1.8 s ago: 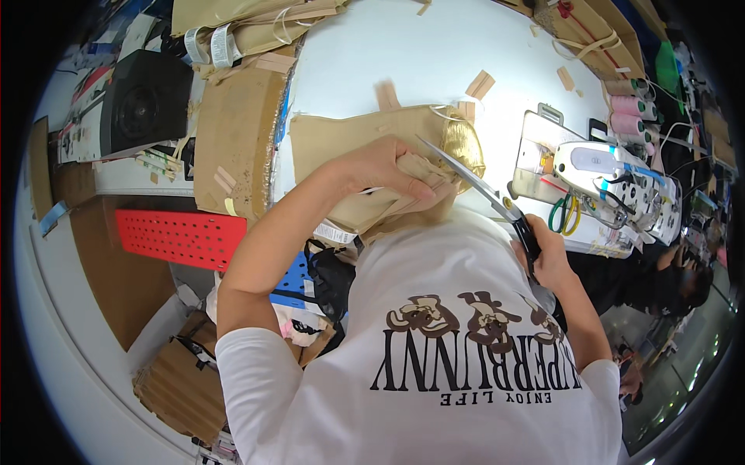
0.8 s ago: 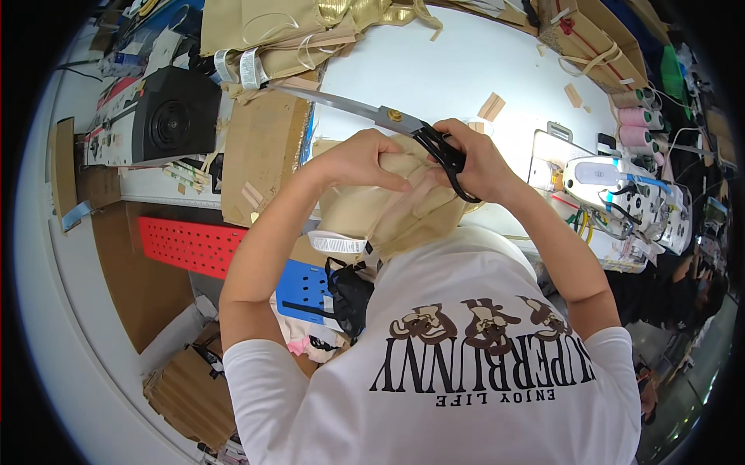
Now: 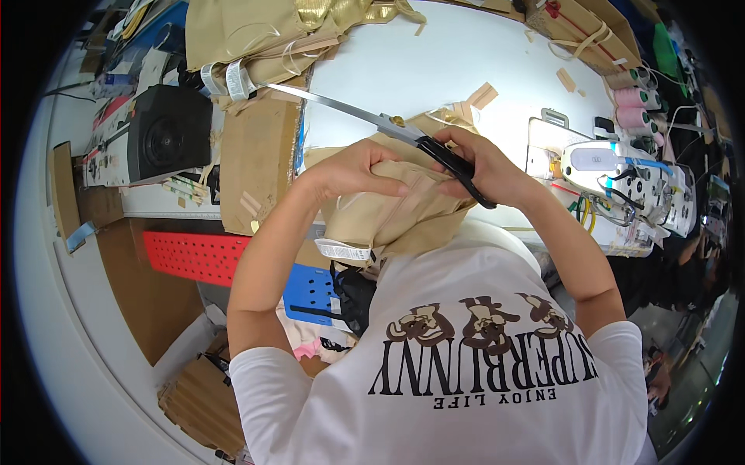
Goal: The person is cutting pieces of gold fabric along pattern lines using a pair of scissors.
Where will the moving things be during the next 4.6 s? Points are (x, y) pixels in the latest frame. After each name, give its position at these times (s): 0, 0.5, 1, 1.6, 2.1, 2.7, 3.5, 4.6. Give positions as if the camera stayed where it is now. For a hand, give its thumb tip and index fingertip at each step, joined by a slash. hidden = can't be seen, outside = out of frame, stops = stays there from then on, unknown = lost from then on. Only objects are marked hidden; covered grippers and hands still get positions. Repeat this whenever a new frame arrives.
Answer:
large black-handled scissors: (398, 127) (461, 105) (522, 207) (524, 209) (522, 206) (508, 201) (503, 201) (493, 200)
left hand: (404, 195)/(412, 180) (415, 193)/(413, 186) (411, 183)/(416, 171) (408, 184)/(410, 174) (408, 184)/(415, 171) (413, 188)/(421, 176) (414, 203)/(424, 182) (423, 198)/(431, 179)
right hand: (436, 193)/(430, 147) (473, 183)/(482, 131) (531, 256)/(549, 210) (534, 259)/(550, 214) (532, 256)/(550, 209) (524, 254)/(536, 200) (518, 247)/(527, 201) (512, 240)/(517, 206)

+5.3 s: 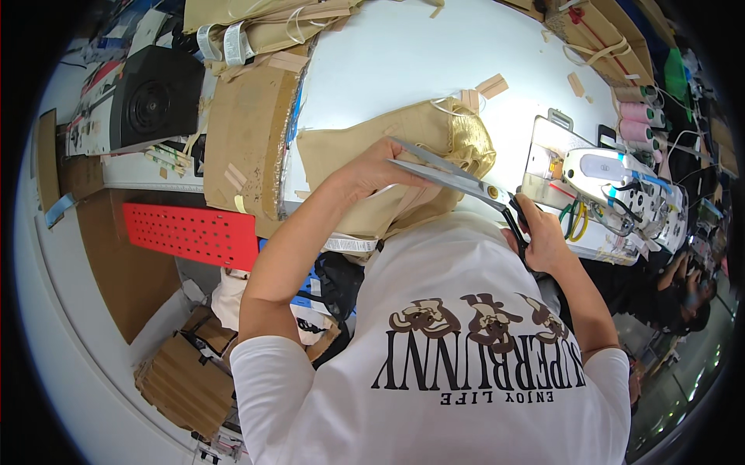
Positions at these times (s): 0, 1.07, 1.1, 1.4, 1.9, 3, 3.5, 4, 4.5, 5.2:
large black-handled scissors: (491, 192) (390, 127) (389, 125) (402, 95) (439, 121) (446, 71) (425, 80) (425, 88) (417, 95) (434, 88)
gold fabric garment piece with white label: (398, 174) (383, 182) (383, 182) (384, 186) (384, 163) (367, 156) stops
left hand: (427, 187)/(438, 166) (400, 176)/(400, 153) (402, 172)/(404, 151) (417, 188)/(410, 159) (436, 187)/(425, 161) (345, 184)/(354, 171) (394, 160)/(383, 159) (392, 155)/(380, 159) (386, 154)/(377, 157) (385, 153)/(377, 157)
right hand: (507, 233)/(516, 197) (428, 183)/(429, 139) (429, 183)/(430, 138) (443, 181)/(441, 125) (455, 175)/(460, 138) (429, 153)/(438, 120) (423, 144)/(429, 125) (420, 145)/(430, 125) (417, 157)/(430, 128) (432, 148)/(443, 121)

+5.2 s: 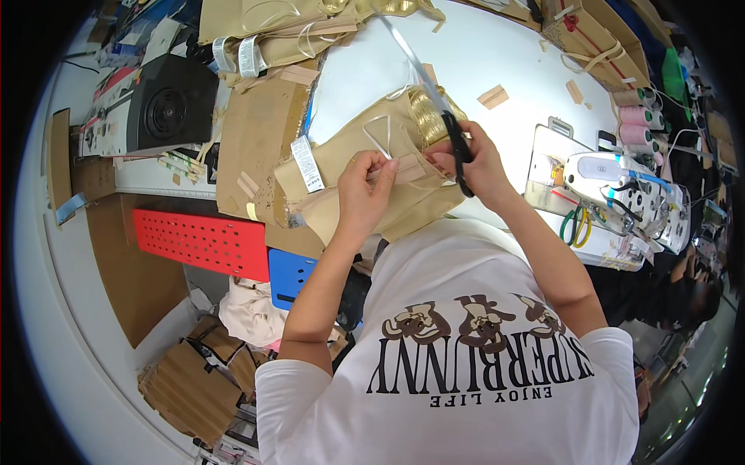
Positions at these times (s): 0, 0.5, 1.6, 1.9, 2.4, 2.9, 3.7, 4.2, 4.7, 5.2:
large black-handled scissors: (438, 100) (506, 162) (509, 199) (502, 196) (499, 199) (498, 199) (486, 200) (490, 197) (493, 204) (495, 201)
left hand: (392, 162)/(385, 166) (392, 155)/(384, 159) (394, 152)/(390, 160) (402, 158)/(400, 165) (402, 160)/(400, 165) (407, 160)/(405, 167) (411, 158)/(410, 164) (420, 161)/(416, 168) (425, 158)/(421, 162) (429, 160)/(424, 165)
right hand: (436, 157)/(447, 131) (501, 222)/(524, 183) (515, 256)/(536, 209) (509, 254)/(532, 203) (510, 258)/(526, 207) (505, 251)/(520, 209) (497, 243)/(504, 213) (498, 244)/(511, 211) (500, 244)/(507, 214) (497, 242)/(513, 209)

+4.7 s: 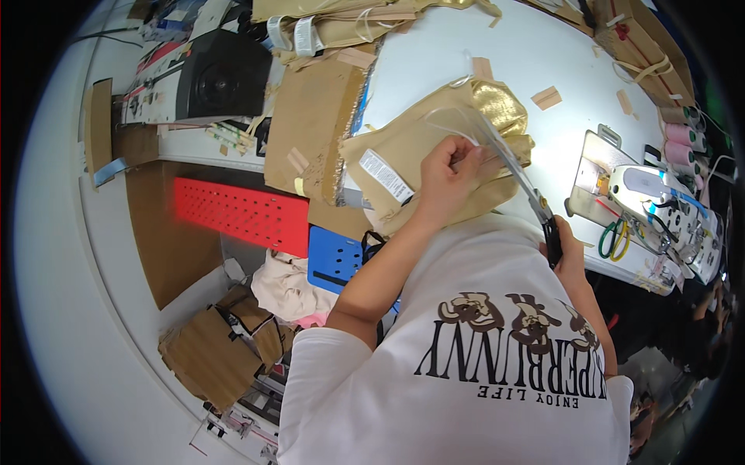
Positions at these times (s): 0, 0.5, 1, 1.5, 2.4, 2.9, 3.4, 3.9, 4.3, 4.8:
large black-handled scissors: (539, 205) (541, 202) (535, 202) (558, 170) (481, 107) (487, 107) (499, 110) (489, 101) (487, 95) (461, 118)
gold fabric garment piece with white label: (438, 157) (440, 157) (450, 153) (447, 151) (453, 158) (453, 158) (447, 158) stops
left hand: (478, 151)/(474, 155) (482, 154)/(477, 157) (483, 157)/(478, 160) (477, 151)/(472, 156) (483, 156)/(475, 140) (472, 166)/(471, 143) (489, 173)/(477, 166) (491, 151)/(482, 162) (484, 162)/(484, 155) (482, 152)/(489, 138)
right hand: (541, 246)/(552, 216) (539, 244)/(558, 212) (537, 246)/(550, 218) (548, 223)/(571, 198) (503, 171)/(514, 130) (507, 175)/(511, 136) (512, 176)/(520, 137) (503, 163)/(512, 130) (501, 157)/(514, 122) (496, 166)/(504, 135)

